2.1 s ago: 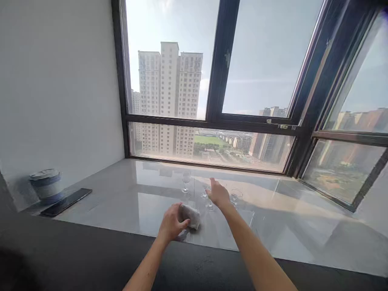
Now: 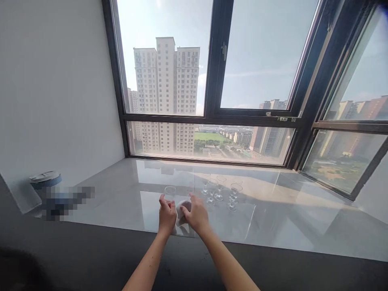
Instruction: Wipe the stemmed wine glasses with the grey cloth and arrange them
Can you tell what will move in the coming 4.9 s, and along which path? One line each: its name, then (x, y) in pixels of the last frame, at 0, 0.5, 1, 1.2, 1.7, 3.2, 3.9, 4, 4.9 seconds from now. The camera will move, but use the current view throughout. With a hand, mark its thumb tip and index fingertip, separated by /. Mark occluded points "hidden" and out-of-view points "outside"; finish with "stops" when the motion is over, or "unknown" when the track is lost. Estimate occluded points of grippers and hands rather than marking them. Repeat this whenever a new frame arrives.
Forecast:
grey cloth: (184, 212) (193, 203) (178, 188) (182, 190) (182, 203) (195, 194) (182, 197) (182, 197) (176, 196)
clear stemmed wine glass: (170, 196) (172, 195) (177, 198) (178, 197) (170, 198) (182, 200) (181, 201) (181, 200) (177, 199)
left hand: (172, 202)/(165, 194) (173, 203)/(169, 195) (181, 206)/(180, 200) (180, 207)/(179, 201) (174, 203)/(172, 199) (179, 207)/(178, 196) (179, 209)/(181, 202) (179, 209)/(181, 203) (178, 208)/(178, 206)
right hand: (184, 206)/(188, 194) (196, 208)/(196, 198) (184, 192)/(183, 179) (187, 190)/(187, 183) (183, 209)/(185, 196) (193, 197)/(201, 189) (188, 199)/(184, 178) (187, 200)/(183, 182) (182, 193)/(174, 184)

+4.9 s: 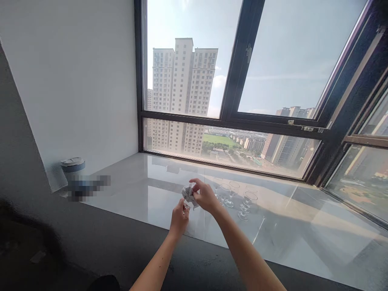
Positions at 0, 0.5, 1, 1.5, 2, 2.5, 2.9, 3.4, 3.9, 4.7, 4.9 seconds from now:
grey cloth: (189, 195) (192, 197) (192, 196) (192, 197) (194, 193) (191, 194) (195, 195) (190, 203) (192, 202) (199, 207) (198, 208)
clear stemmed wine glass: (188, 198) (190, 200) (190, 199) (190, 199) (192, 197) (190, 197) (190, 197) (173, 193) (177, 193) (237, 199) (234, 210)
left hand: (188, 207)/(189, 205) (189, 207)/(191, 201) (189, 207)/(191, 200) (190, 207)/(192, 198) (189, 207)/(191, 198) (189, 207)/(191, 197) (187, 205)/(188, 198) (183, 195)/(179, 194) (182, 196)/(179, 194) (194, 211)/(192, 199) (195, 211)/(193, 202)
right hand: (195, 193)/(188, 183) (197, 196)/(196, 182) (193, 188)/(196, 179) (198, 193)/(195, 183) (201, 183)/(200, 178) (194, 188)/(193, 183) (199, 190)/(198, 189) (192, 204)/(193, 198) (193, 201)/(197, 196) (231, 195)/(240, 185) (233, 203)/(238, 191)

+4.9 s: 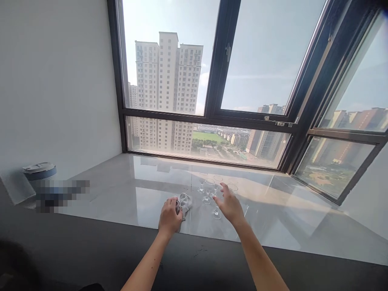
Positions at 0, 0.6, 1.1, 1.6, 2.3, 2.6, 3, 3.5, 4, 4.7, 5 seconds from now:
grey cloth: (184, 205) (185, 206) (199, 219) stops
clear stemmed wine glass: (218, 202) (216, 199) (216, 199) (216, 199) (216, 199) (216, 199) (216, 199) (216, 199) (212, 196) (183, 186) hidden
clear stemmed wine glass: (207, 192) (207, 192) (207, 192) (207, 192) (204, 185) (174, 180) (165, 183) (170, 182) stops
left hand: (181, 208)/(179, 199) (177, 210)/(180, 202) (191, 211)/(199, 200) (206, 187)/(205, 176) (206, 184)/(202, 173) (180, 178)/(171, 167) (170, 179)/(159, 170) (206, 192)/(203, 181) (219, 194)/(212, 187) (189, 179)/(179, 174) (199, 177)/(194, 163)
right hand: (216, 196)/(220, 184) (211, 212)/(210, 206) (201, 224)/(201, 208) (201, 224)/(202, 208) (202, 223)/(202, 211) (203, 223)/(202, 209) (203, 222)/(202, 209) (204, 222)/(202, 213) stops

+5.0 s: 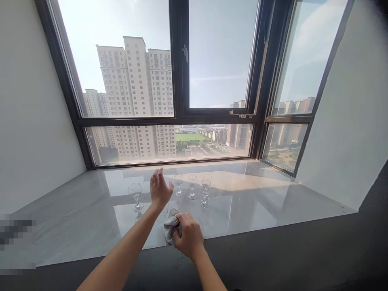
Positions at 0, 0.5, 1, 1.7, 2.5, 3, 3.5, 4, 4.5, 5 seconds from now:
grey cloth: (172, 230) (169, 229) (171, 230) (175, 229) (183, 229) stops
clear stemmed wine glass: (136, 196) (136, 196) (136, 196) (125, 209) (128, 211) stops
clear stemmed wine glass: (178, 186) (178, 185) (171, 196) (157, 194) stops
clear stemmed wine glass: (205, 196) (205, 196) (205, 196) (205, 196) (205, 195) (204, 193) (155, 201) (147, 205) (145, 209) (145, 209)
left hand: (170, 182)/(162, 169) (183, 183)/(183, 174) (173, 194)/(173, 183) (132, 207)/(118, 198) (129, 218)/(127, 212) (130, 219)/(132, 216) stops
right hand: (178, 231)/(176, 222) (178, 231)/(176, 220) (179, 231)/(176, 221) (179, 229)/(175, 220) (204, 202)/(209, 199) (202, 200)/(202, 202) (154, 209)/(153, 212) (145, 218)/(145, 221) (198, 182)/(207, 174) (206, 182)/(210, 172)

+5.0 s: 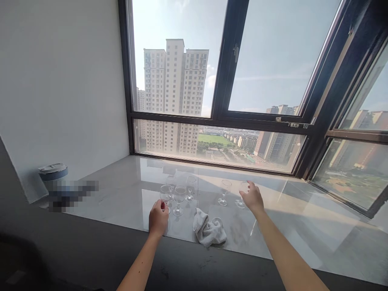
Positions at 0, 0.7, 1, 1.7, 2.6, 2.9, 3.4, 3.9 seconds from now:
clear stemmed wine glass: (224, 192) (199, 178) (196, 182) (196, 184) (194, 185) (194, 185) (194, 185) hidden
clear stemmed wine glass: (242, 197) (242, 197) (242, 197) (242, 197) (221, 192) (211, 177) (185, 171) (183, 181)
right hand: (242, 190)/(247, 181) (198, 174)/(202, 165) (195, 179)/(201, 171) (195, 179)/(197, 173) (221, 191)/(220, 184) (211, 171)/(216, 168) (183, 168)/(186, 163) (178, 179)/(183, 174)

